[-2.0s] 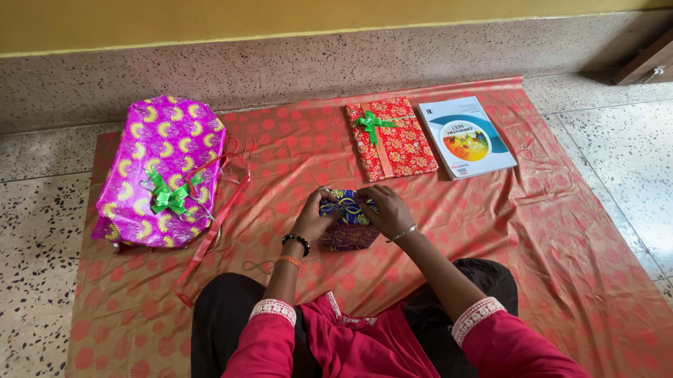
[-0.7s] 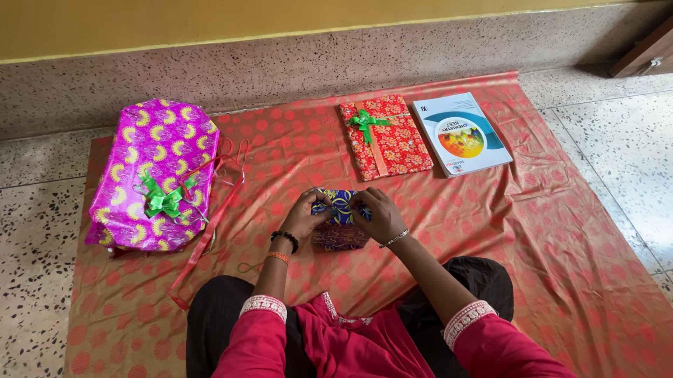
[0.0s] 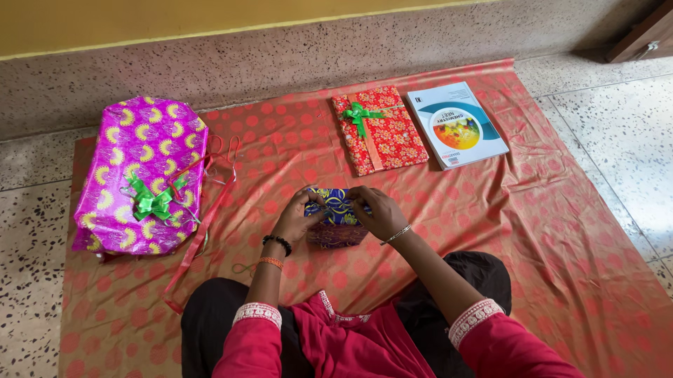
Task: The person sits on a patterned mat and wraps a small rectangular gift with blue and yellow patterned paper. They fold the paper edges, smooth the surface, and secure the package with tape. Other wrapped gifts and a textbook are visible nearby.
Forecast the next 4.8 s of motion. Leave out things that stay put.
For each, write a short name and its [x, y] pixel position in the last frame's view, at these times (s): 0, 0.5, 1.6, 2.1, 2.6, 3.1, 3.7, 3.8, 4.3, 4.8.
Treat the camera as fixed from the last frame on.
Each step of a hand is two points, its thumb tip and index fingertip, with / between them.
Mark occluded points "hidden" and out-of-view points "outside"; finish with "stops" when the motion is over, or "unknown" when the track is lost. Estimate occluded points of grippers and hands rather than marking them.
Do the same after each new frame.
small gift box wrapped in blue and yellow patterned paper: [338, 216] [331, 214] [342, 218] [340, 218] [351, 220] [343, 217] stops
left hand: [328, 214]/[322, 207] [327, 215]/[323, 203] [326, 215]/[320, 207] [327, 213]/[321, 207] [348, 212]/[342, 196] [361, 209]/[355, 187] [362, 210]/[345, 180] [363, 210]/[345, 179] [362, 209]/[342, 181] [361, 208]/[346, 186]
right hand: [353, 204]/[351, 193] [342, 219]/[327, 200] [380, 179]/[369, 179] [377, 213]/[370, 187] [374, 214]/[372, 185] [380, 208]/[383, 176] [372, 206]/[361, 185] stops

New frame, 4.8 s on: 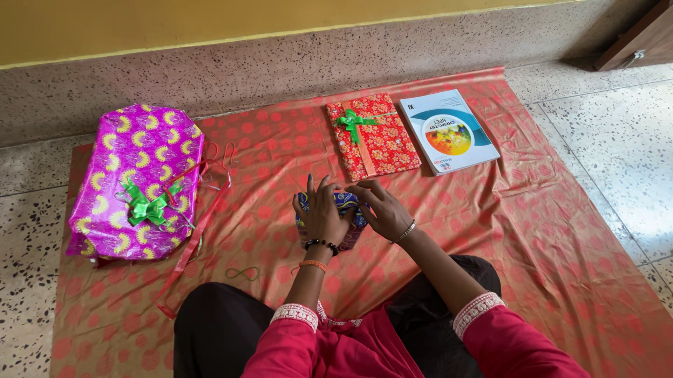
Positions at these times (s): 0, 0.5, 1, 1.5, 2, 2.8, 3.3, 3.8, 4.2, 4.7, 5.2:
left hand: [351, 209]/[337, 188] [347, 208]/[339, 187] [358, 218]/[348, 199] [355, 219]/[349, 202] [326, 216]/[295, 189] [334, 218]/[313, 186] [355, 220]/[350, 198] [356, 216]/[350, 208] [354, 218]/[353, 212] [351, 217]/[349, 208] [349, 214]/[340, 178]
right hand: [362, 207]/[350, 188] [371, 213]/[361, 184] [370, 215]/[365, 183] [380, 213]/[384, 180] [374, 217]/[378, 185] [364, 221]/[361, 182] [366, 219]/[371, 175] [382, 211]/[394, 173] [371, 213]/[360, 178] [370, 219]/[370, 177] [369, 218]/[370, 175]

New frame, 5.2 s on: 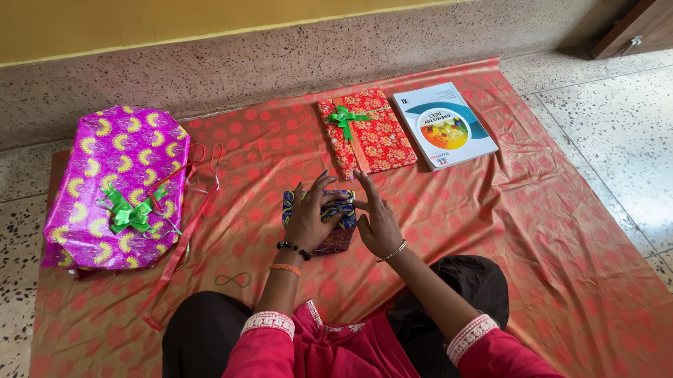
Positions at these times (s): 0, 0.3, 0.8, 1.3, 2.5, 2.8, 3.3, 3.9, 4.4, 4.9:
left hand: [344, 215]/[333, 178] [344, 213]/[334, 181] [345, 214]/[334, 180] [345, 214]/[338, 189] [334, 198]/[337, 189] [320, 195]/[326, 177] [348, 215]/[326, 176] stops
right hand: [366, 219]/[365, 173] [368, 216]/[358, 175] [382, 212]/[386, 173] [374, 208]/[368, 168] [371, 214]/[364, 181] [361, 218]/[365, 179] [358, 218]/[362, 177] [353, 208]/[345, 174] [356, 221]/[337, 176] [355, 208]/[330, 180]

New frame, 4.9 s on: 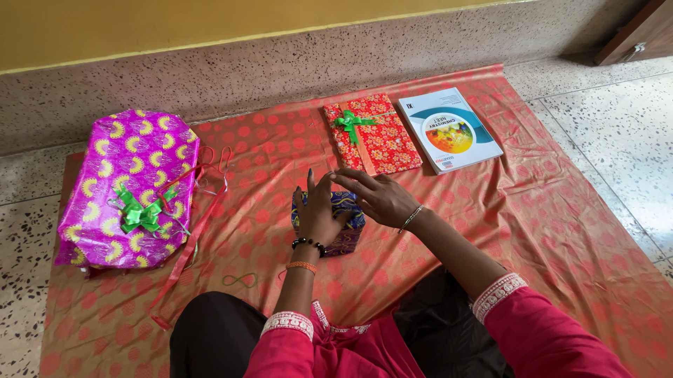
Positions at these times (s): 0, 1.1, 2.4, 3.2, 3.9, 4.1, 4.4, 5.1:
left hand: [349, 215]/[330, 174] [351, 206]/[329, 171] [343, 206]/[340, 192] [352, 206]/[342, 182] [353, 198]/[349, 197] [356, 206]/[350, 198] [354, 218]/[350, 197] [356, 211]/[348, 197]
right hand: [359, 203]/[334, 175] [358, 200]/[346, 166] [357, 227]/[371, 188] [362, 221]/[396, 177] [361, 212]/[399, 170] [368, 208]/[390, 164] [366, 208]/[387, 163] [363, 211]/[362, 172]

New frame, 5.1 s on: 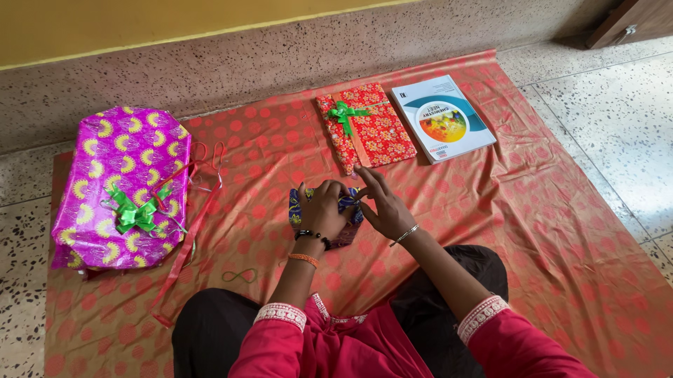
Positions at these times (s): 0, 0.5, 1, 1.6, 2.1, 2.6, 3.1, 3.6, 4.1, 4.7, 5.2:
small gift box wrapped in blue and yellow patterned paper: [327, 217] [328, 217] [329, 215] [325, 200] [330, 195] [342, 183] stops
left hand: [353, 206]/[344, 192] [344, 210]/[332, 191] [375, 244]/[362, 213] [359, 232]/[354, 209] [342, 212]/[325, 195] [344, 200]/[313, 174] [343, 197]/[328, 175] [343, 193]/[327, 172] [349, 191]/[326, 170] [349, 190]/[350, 176] [352, 188]/[349, 184]
right hand: [361, 206]/[359, 167] [357, 208]/[350, 171] [364, 202]/[364, 166] [360, 200]/[352, 167] [358, 201]/[367, 161] [359, 200]/[362, 159] [363, 195]/[384, 151] [358, 198]/[375, 157] [363, 199]/[377, 157] [378, 196]/[389, 159] [361, 187]/[380, 161]

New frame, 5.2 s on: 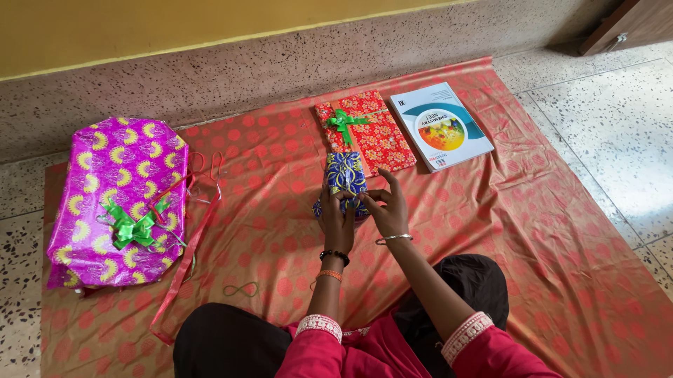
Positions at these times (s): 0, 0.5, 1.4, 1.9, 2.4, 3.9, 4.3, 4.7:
right hand: [362, 197]/[381, 171] [360, 200]/[378, 173] [358, 198]/[366, 167] [363, 196]/[376, 167] [359, 201]/[379, 161] [361, 199]/[381, 165] [360, 201]/[375, 164] [357, 204]/[367, 168]

